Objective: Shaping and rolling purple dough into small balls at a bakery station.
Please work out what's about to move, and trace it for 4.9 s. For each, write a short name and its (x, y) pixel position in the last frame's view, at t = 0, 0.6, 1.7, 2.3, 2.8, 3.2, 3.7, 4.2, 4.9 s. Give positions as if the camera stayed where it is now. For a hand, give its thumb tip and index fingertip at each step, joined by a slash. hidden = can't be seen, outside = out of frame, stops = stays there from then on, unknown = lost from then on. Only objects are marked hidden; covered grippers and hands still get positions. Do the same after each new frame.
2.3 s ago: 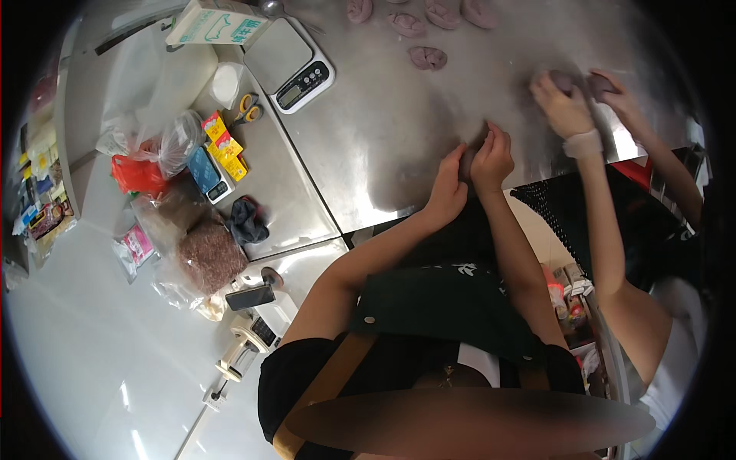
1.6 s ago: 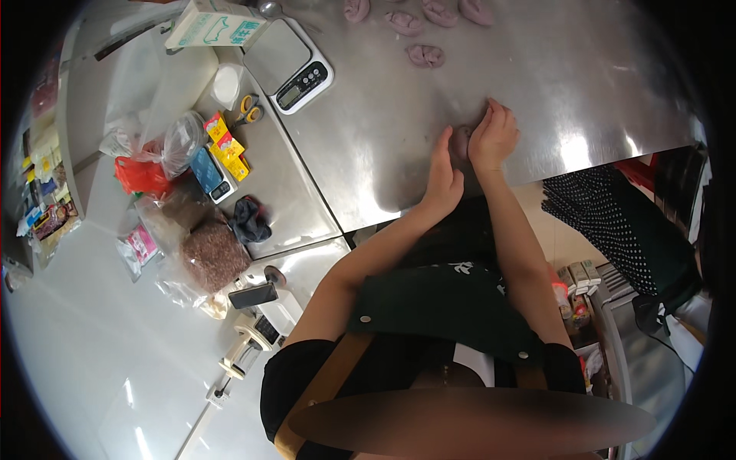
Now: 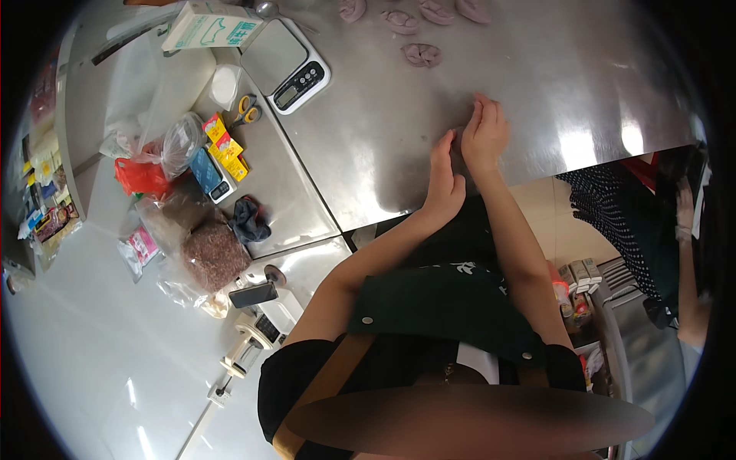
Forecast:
left hand: (452, 174)/(449, 132) (456, 174)/(453, 134) (455, 170)/(452, 127) (455, 175)/(454, 133) (457, 179)/(457, 137) (460, 163)/(464, 120) (459, 163)/(460, 122) (460, 168)/(462, 127) (462, 176)/(466, 133)
right hand: (479, 104)/(478, 95) (483, 111)/(481, 102) (478, 94)/(478, 86) (483, 108)/(481, 99) (489, 119)/(489, 109) (492, 105)/(491, 96) (489, 102)/(489, 95) (492, 109)/(490, 100) (496, 112)/(494, 102)

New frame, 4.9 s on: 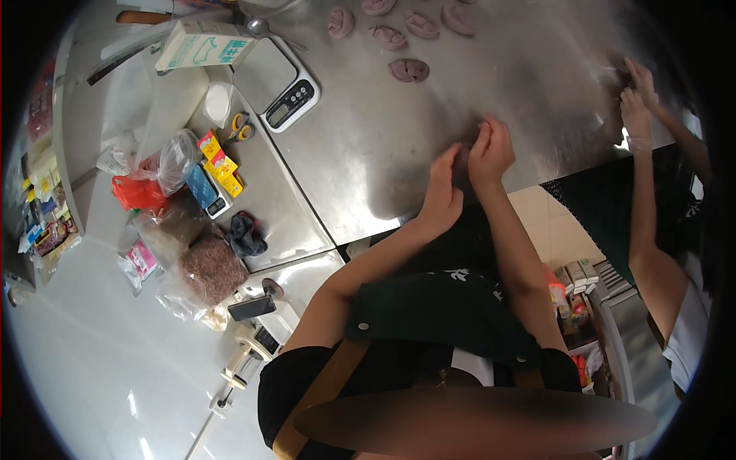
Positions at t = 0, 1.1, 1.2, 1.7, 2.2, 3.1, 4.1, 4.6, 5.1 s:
purple dough ball: (463, 161) (461, 162) (461, 168) (468, 175) (469, 167) (481, 175) (465, 202) (456, 226) (435, 229)
left hand: (453, 190)/(456, 148) (452, 188)/(450, 146) (453, 196)/(454, 155) (456, 208)/(458, 166) (472, 182)/(468, 144) (449, 180)/(480, 117) (421, 196)/(479, 138) (397, 249)/(485, 168) (374, 256)/(466, 152)
right hand: (486, 126)/(484, 116) (479, 123)/(477, 114) (480, 127)/(477, 118) (486, 135)/(483, 127) (508, 151)/(507, 142) (476, 171)/(451, 137) (440, 234)/(435, 175) (448, 237)/(409, 186) (428, 250)/(409, 174)

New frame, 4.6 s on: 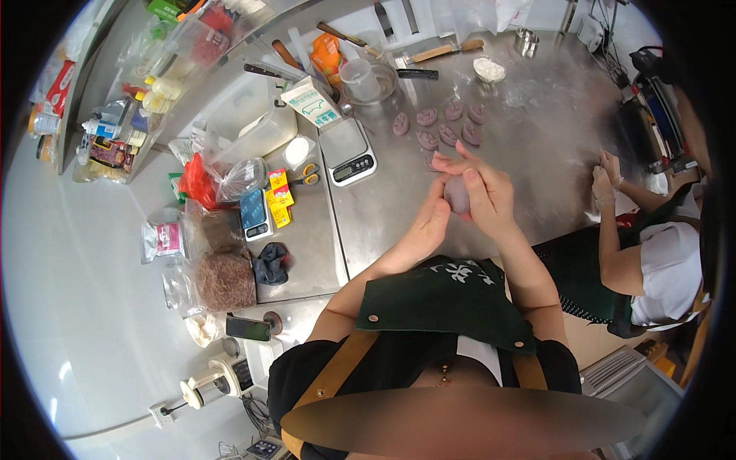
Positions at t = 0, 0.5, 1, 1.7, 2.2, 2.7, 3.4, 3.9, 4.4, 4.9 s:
left hand: (431, 194)/(473, 181) (421, 193)/(464, 173) (416, 191)/(456, 170) (424, 182)/(464, 183) (428, 185)/(468, 193) (435, 188)/(470, 184) (418, 181)/(454, 172) (413, 183)/(457, 181) (429, 191)/(469, 195) (453, 199)/(473, 194)
right hand: (455, 193)/(439, 167) (446, 192)/(441, 157) (441, 191)/(434, 160) (447, 193)/(437, 166) (445, 191)/(441, 161) (459, 178)/(442, 155) (452, 176)/(445, 153) (457, 175)/(450, 149) (454, 194)/(449, 164) (460, 197)/(457, 164)

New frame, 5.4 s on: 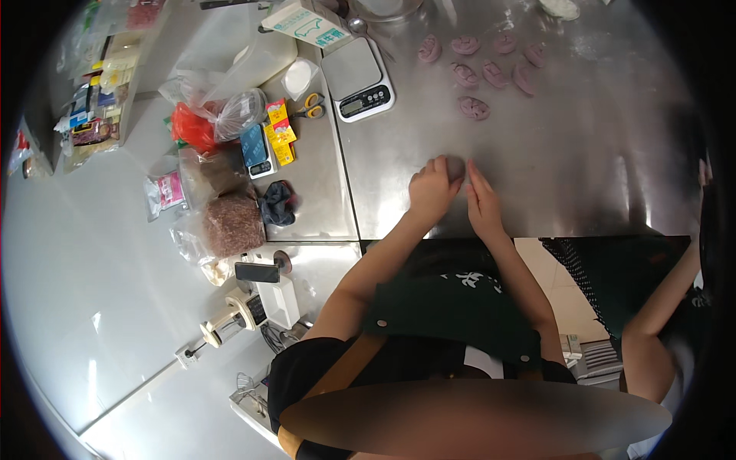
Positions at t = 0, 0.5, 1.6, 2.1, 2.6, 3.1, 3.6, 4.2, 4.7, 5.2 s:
purple dough ball: (453, 168) (458, 167) (473, 170) (479, 177) (475, 179) (479, 169) (483, 170) (485, 169) (478, 176) (484, 180)
left hand: (457, 182)/(442, 159) (449, 177)/(450, 149) (464, 175)/(471, 151) (468, 187)/(475, 163) (461, 173)/(470, 154) (466, 179)/(475, 157) (472, 180)/(480, 158) (472, 174)/(478, 153) (469, 173)/(475, 154) (475, 186)/(481, 164)
right hand: (468, 185)/(470, 164) (459, 187)/(476, 163) (478, 186)/(493, 158) (486, 176)/(496, 150) (481, 182)/(496, 154) (484, 176)/(497, 146) (485, 172)/(500, 146) (487, 174)/(502, 149) (490, 189)/(503, 159) (495, 181)/(503, 152)

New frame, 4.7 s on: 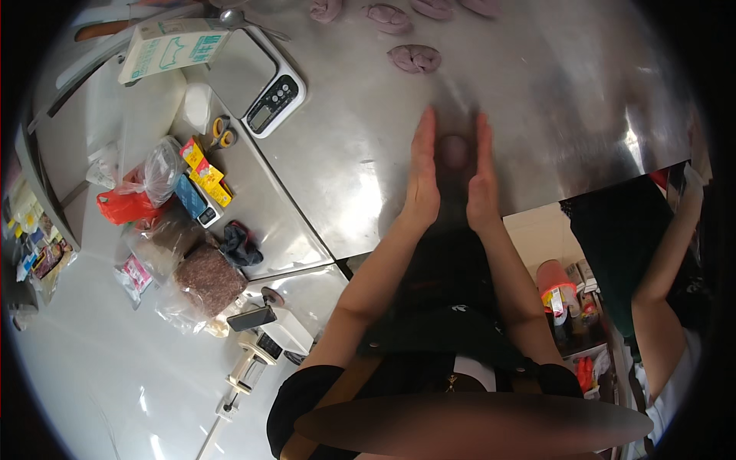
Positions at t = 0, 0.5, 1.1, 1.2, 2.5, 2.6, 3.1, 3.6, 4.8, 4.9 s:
purple dough ball: (454, 152) (464, 156) (464, 160) (462, 160) (465, 142) (471, 145) (469, 149) (477, 156) (470, 153) (468, 155)
left hand: (441, 152)/(443, 119) (454, 170)/(454, 132) (448, 172)/(448, 134) (449, 171)/(447, 132) (448, 145)/(447, 111) (470, 154)/(468, 121) (447, 150)/(455, 118) (470, 164)/(468, 125) (449, 156)/(460, 123) (446, 148)/(456, 116)
right hand: (476, 173)/(483, 119) (481, 159)/(480, 109) (480, 163)/(480, 113) (482, 172)/(483, 118) (488, 155)/(498, 106) (480, 156)/(486, 107) (500, 166)/(497, 111) (496, 160)/(494, 108) (478, 167)/(489, 115) (489, 170)/(503, 121)

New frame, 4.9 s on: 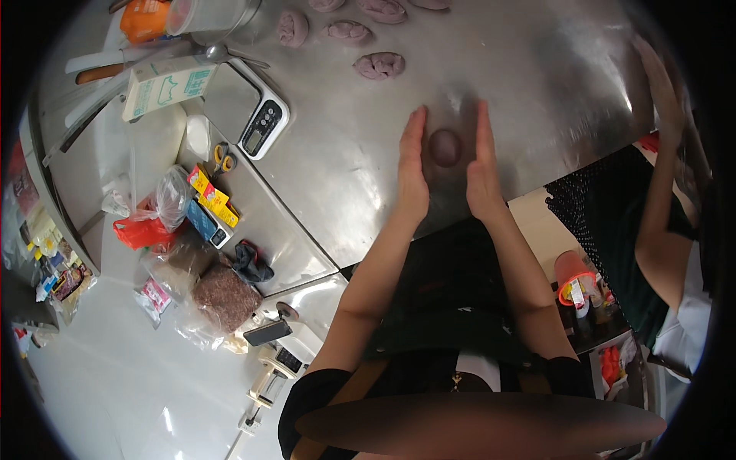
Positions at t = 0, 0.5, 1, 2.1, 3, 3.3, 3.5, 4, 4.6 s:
purple dough ball: (445, 147) (449, 143) (445, 148) (455, 146) (456, 148) stops
left hand: (419, 144)/(430, 112) (439, 143)/(446, 115) (432, 140)/(439, 112) (456, 159)/(449, 117) (454, 170)/(449, 128) (456, 169)/(450, 125) (462, 166)/(457, 120) (448, 161)/(447, 117) (458, 160)/(451, 118)

